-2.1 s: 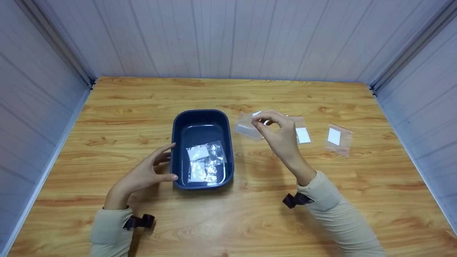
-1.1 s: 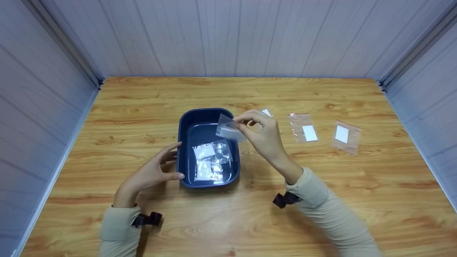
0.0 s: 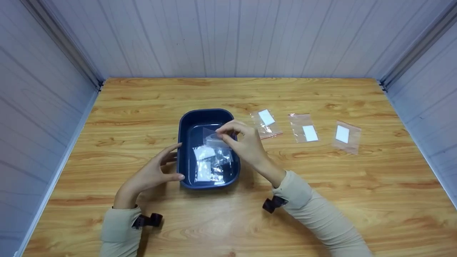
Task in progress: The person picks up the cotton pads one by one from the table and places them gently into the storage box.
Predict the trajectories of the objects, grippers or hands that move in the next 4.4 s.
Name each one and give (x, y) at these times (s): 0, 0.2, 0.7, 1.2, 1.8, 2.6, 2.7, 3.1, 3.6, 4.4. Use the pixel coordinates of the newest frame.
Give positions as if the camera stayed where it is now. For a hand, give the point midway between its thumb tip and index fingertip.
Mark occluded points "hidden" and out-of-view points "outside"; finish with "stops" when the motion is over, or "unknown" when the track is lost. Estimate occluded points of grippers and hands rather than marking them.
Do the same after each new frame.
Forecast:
cotton pad in clear zip bag: (216, 139) (215, 141) (213, 143) (211, 151) (213, 163) stops
right hand: (217, 133) (215, 134) (213, 135) (210, 142) (206, 148) (216, 137) (218, 136) (226, 132) (239, 126) (257, 118)

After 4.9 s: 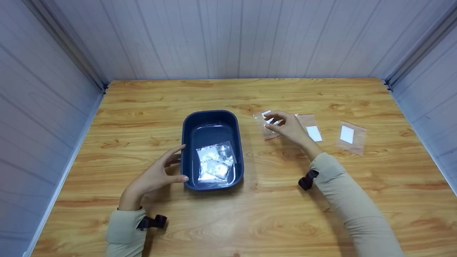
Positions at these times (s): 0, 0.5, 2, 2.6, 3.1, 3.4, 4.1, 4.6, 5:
cotton pad in clear zip bag: (268, 124) (268, 124) (268, 124) (266, 120) (265, 120) (265, 120) (267, 115) stops
right hand: (263, 119) (263, 125) (260, 131) (259, 130) (261, 129) (263, 128) (265, 118) (272, 108) (274, 105)

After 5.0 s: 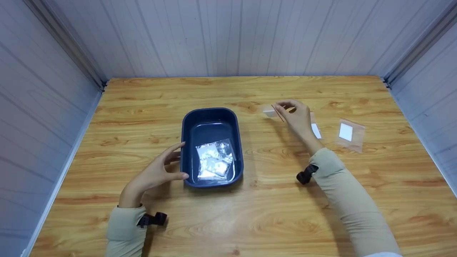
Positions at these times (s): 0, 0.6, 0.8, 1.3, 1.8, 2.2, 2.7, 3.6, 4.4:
cotton pad in clear zip bag: (270, 112) (263, 113) (260, 111) (249, 111) (238, 112) (230, 114) (219, 118) (214, 124) (212, 124)
right hand: (274, 103) (270, 102) (269, 101) (257, 101) (247, 102) (239, 103) (228, 107) (219, 115) (218, 116)

